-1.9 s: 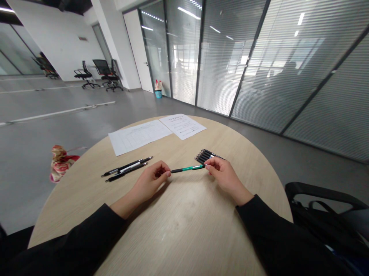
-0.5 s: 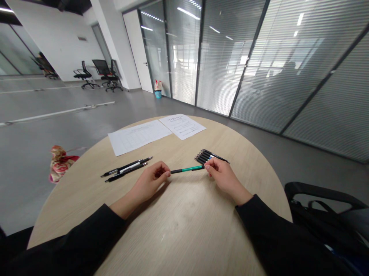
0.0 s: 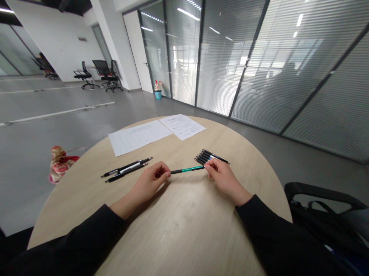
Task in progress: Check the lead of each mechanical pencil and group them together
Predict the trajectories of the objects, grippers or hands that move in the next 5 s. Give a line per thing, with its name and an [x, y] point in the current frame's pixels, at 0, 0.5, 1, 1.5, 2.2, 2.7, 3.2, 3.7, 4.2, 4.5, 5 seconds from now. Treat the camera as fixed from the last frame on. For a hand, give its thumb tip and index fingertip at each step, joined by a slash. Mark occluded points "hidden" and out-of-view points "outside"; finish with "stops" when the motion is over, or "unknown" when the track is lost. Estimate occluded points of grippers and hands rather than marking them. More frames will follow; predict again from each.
right hand: [206, 166]/[206, 169] [206, 166]/[207, 170] [206, 165]/[207, 171] [206, 165]/[208, 172] [206, 165]/[209, 173] [206, 165]/[209, 173] [206, 165]/[210, 174] [206, 165]/[209, 175] [206, 165]/[210, 176] stops

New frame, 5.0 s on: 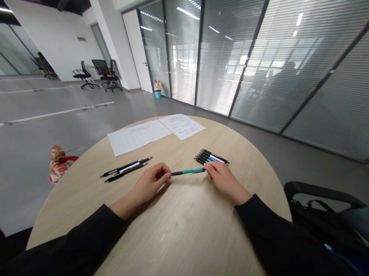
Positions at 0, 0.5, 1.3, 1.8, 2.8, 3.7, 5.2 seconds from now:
right hand: [205, 164]/[211, 177] [205, 164]/[211, 178] [205, 165]/[210, 180] [205, 165]/[210, 179] [204, 167]/[208, 180] [200, 170]/[206, 179] [200, 171]/[203, 177]

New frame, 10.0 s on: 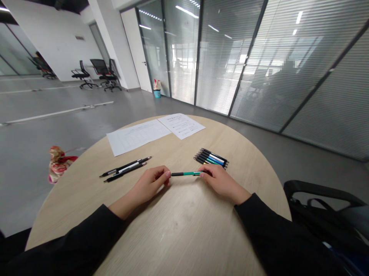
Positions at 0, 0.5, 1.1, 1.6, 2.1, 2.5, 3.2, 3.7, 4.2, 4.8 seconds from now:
left hand: [172, 174]/[169, 182] [172, 175]/[170, 177] [173, 175]/[171, 174] [173, 175]/[170, 179] [173, 175]/[170, 178] [173, 177]/[170, 178] [173, 175]/[170, 180] [172, 175]/[170, 178] [172, 175]/[170, 177] [170, 174]/[171, 175]

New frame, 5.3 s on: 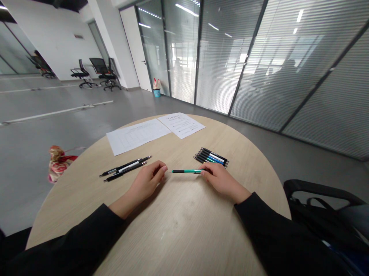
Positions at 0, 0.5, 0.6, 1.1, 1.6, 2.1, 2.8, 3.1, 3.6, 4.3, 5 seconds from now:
green and black mechanical pencil: [189, 171] [191, 169] [191, 168] [191, 168] [189, 171] [189, 172] [191, 168] [192, 167] [195, 164] [199, 159] [193, 168]
thin black pencil lead: hidden hidden hidden hidden hidden hidden [171, 169] [172, 168] [172, 164] [167, 157] [175, 166]
left hand: [168, 168]/[165, 175] [169, 176]/[162, 184] [170, 177]/[162, 185] [172, 177]/[163, 182] [170, 173]/[169, 174] [170, 174]/[170, 176] [168, 171]/[168, 173] [166, 170]/[166, 172] [162, 165]/[162, 168] [156, 161]/[156, 163] [164, 168]/[164, 170]
right hand: [201, 172]/[199, 175] [203, 170]/[200, 172] [203, 170]/[200, 172] [203, 170]/[200, 173] [201, 173]/[199, 175] [201, 173]/[198, 175] [203, 169]/[200, 171] [204, 168]/[201, 170] [207, 165]/[204, 166] [211, 162]/[207, 163] [204, 169]/[202, 172]

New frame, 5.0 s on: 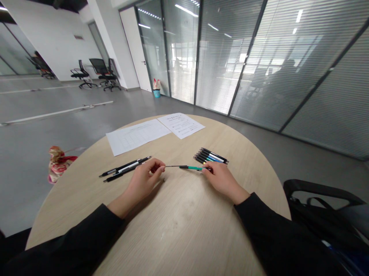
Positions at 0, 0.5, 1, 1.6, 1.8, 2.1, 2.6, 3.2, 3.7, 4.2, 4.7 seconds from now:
thin black pencil lead: [175, 166] [175, 169] [176, 169] [176, 169] [176, 169] [178, 171] [179, 171] [181, 174] stops
left hand: [164, 168]/[164, 171] [166, 170]/[166, 173] [166, 170]/[166, 174] [167, 170]/[166, 174] stops
right hand: [203, 169]/[201, 172] [201, 175]/[202, 178] [201, 176]/[202, 179] [201, 177]/[202, 178] [201, 177]/[203, 179] [202, 176]/[203, 179] [203, 171]/[199, 174] [197, 178]/[195, 180] [197, 178]/[194, 181] [197, 177]/[196, 179] [199, 177]/[198, 180]

